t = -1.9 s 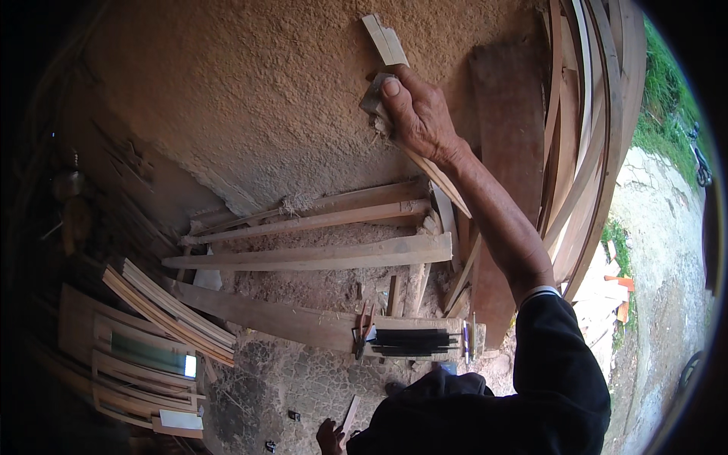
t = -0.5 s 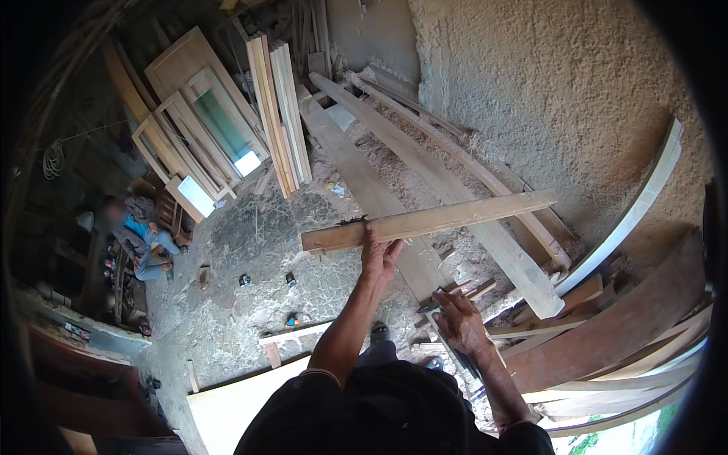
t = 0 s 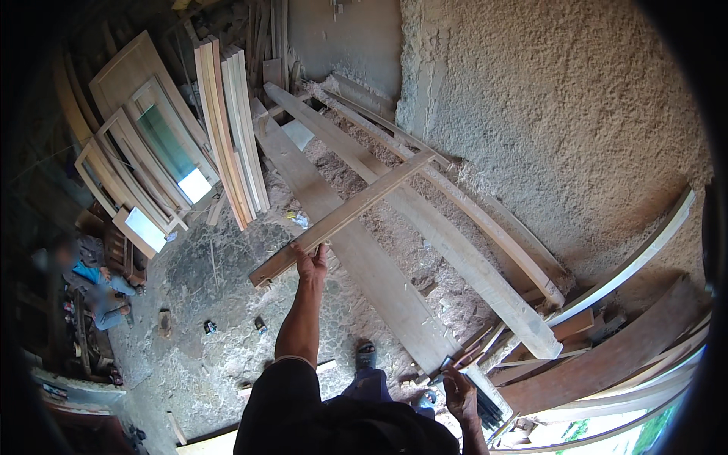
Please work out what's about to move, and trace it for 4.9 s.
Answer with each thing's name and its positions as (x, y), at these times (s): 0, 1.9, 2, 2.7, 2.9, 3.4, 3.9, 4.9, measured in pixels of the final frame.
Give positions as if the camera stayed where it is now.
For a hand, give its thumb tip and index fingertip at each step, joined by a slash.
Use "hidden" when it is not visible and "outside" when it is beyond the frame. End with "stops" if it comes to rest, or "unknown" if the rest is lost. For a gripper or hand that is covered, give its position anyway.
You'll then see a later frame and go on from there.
brown wooden beam: (345, 215) (322, 170) stops
grey wooden beam with a hole: (532, 361) (532, 361) (532, 361) (532, 361) (532, 361) (529, 357) (561, 367) (570, 272)
left hand: (291, 243)/(303, 237) (407, 318)/(395, 286) (407, 317)/(394, 285) (411, 311)/(391, 284) (406, 311)/(388, 284) (403, 312)/(387, 284) (410, 311)/(392, 284) (357, 325)/(370, 290)
right hand: (447, 381)/(449, 369) (513, 391)/(515, 385) (518, 393)/(520, 387) (548, 364)/(544, 363) (555, 349)/(553, 351) (556, 344)/(550, 347) (573, 369)/(569, 371) (561, 338)/(567, 310)

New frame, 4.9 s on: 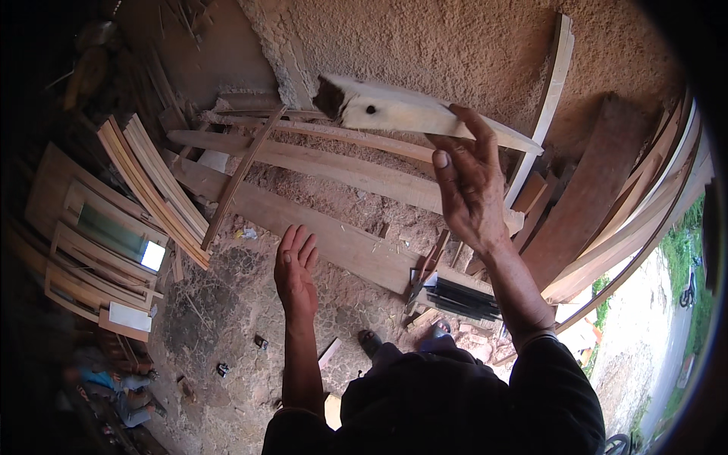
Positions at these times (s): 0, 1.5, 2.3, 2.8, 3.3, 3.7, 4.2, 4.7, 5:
brown wooden beam: (239, 175) (239, 175) (239, 175) (249, 162) (243, 169) (219, 160) (213, 165) stops
grey wooden beam with a hole: (438, 117) (365, 225) (369, 220) (362, 205) (354, 205) (352, 206) (352, 209) (345, 205) (344, 207)
left hand: (284, 254)/(291, 229) (312, 320)/(315, 319) (242, 315)/(236, 314) (231, 230)/(214, 219) (225, 216)/(214, 205) (207, 204)/(199, 198) (249, 256)/(245, 245) (275, 301)/(277, 296) (257, 310)/(258, 308)
right hand: (439, 157)/(436, 137) (389, 307)/(385, 296) (356, 237)/(383, 218) (350, 238)/(372, 219) (347, 228)/(368, 212) (345, 230)/(367, 215) (343, 231)/(364, 215) (342, 229)/(355, 207) (336, 228)/(355, 204)

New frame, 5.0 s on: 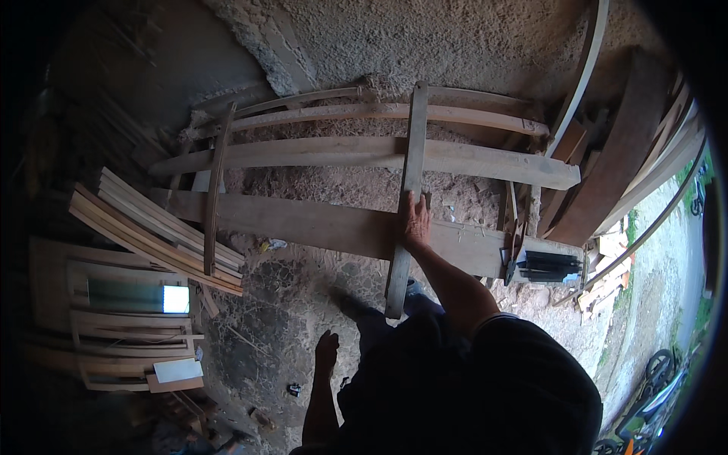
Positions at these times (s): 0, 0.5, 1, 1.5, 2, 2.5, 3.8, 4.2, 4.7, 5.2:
grey wooden beam with a hole: (409, 199) (409, 197) (400, 220) hidden hidden hidden hidden hidden hidden hidden
left hand: (336, 337)/(332, 332) (364, 390)/(362, 388) (370, 404)/(375, 400) (390, 425)/(396, 419) (421, 429)/(425, 419) (402, 428)/(405, 417) outside outside outside outside
right hand: (399, 222)/(415, 191) (411, 206)/(429, 182) (354, 305)/(340, 290) (342, 354)/(334, 349) (325, 396)/(324, 392) (307, 395)/(309, 391) outside outside outside outside

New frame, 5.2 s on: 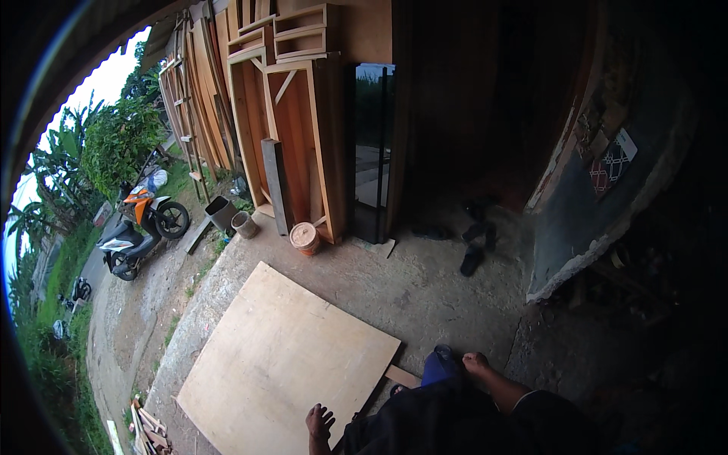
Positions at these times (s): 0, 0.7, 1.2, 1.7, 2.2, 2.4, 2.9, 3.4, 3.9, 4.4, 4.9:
dark tinted glass pane: (371, 159) (371, 159) (371, 159) (383, 157) (389, 159) (386, 158) (383, 157) (387, 157) (385, 158) (382, 160) (379, 162)
left hand: (319, 405)/(320, 405) (326, 261)/(329, 266) (339, 193)/(345, 198) (319, 158)/(324, 162) (350, 97)/(345, 95) (353, 95)/(349, 93) (353, 96)/(351, 89) (354, 100)/(351, 93) (354, 103)/(349, 95) (351, 100)/(348, 94) (342, 97)/(342, 96)
right hand: (463, 359)/(463, 357) (412, 205)/(412, 205) (387, 98)/(388, 95) (388, 80)/(397, 75) (387, 85)/(397, 79) (387, 85)/(398, 80) (380, 86)/(394, 78) (384, 87)/(397, 81) (381, 86)/(394, 79) (383, 86)/(393, 80) (382, 78)/(386, 79)

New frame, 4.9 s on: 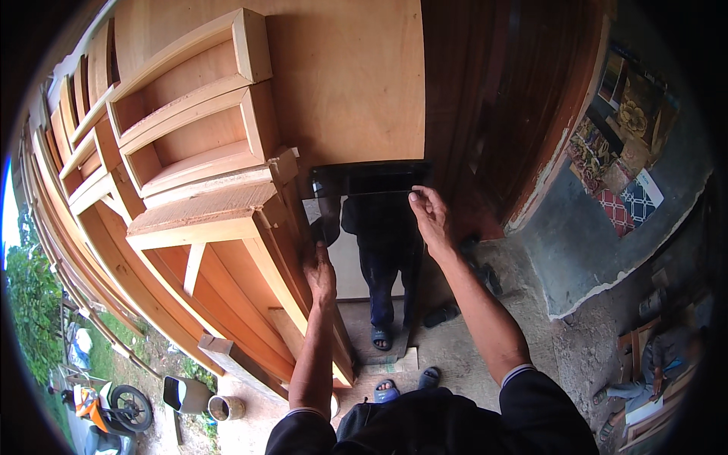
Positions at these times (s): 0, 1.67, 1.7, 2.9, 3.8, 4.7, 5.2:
dark tinted glass pane: (369, 280) (373, 274) (372, 274) (373, 266) (375, 274) (378, 298) (410, 305)
left hand: (321, 245)/(313, 235) (334, 242)/(322, 229) (333, 241)/(321, 228) (336, 241)/(322, 223) (330, 254)/(315, 235) (336, 273)/(339, 263) (376, 279)/(376, 277)
right hand: (412, 196)/(413, 192) (414, 200)/(421, 190) (413, 199)/(420, 189) (412, 185)/(416, 182) (413, 195)/(419, 196) (448, 243)/(441, 229) (388, 265)/(395, 234)

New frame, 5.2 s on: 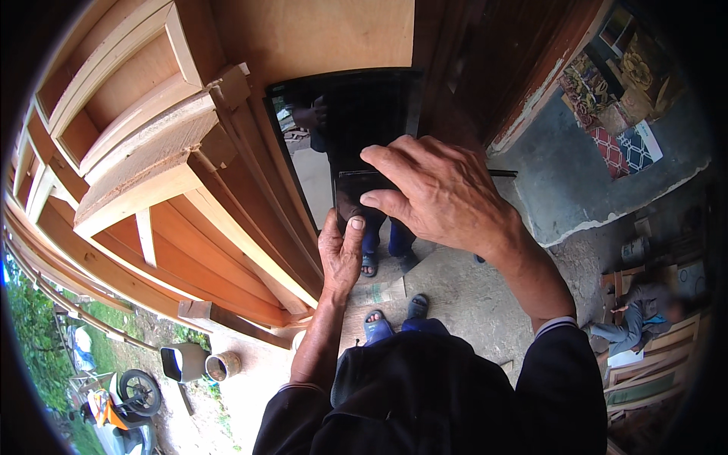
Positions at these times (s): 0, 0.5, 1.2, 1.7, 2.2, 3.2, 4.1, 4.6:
dark tinted glass pane: (404, 245) (428, 253) (449, 284) (465, 301) (480, 320) (556, 435) (572, 440) outside
left hand: (359, 216)/(359, 212) (398, 237)/(391, 230) (407, 296)/(419, 296) (418, 284)/(427, 281) (422, 292)/(429, 290) (498, 386)/(497, 383) (565, 398)/(558, 399) (561, 426)/(555, 425)
right hand: (378, 201)/(384, 159) (400, 213)/(447, 195) (441, 283)/(496, 244) (520, 347)/(546, 274) (561, 369)/(586, 310) outside outside outside

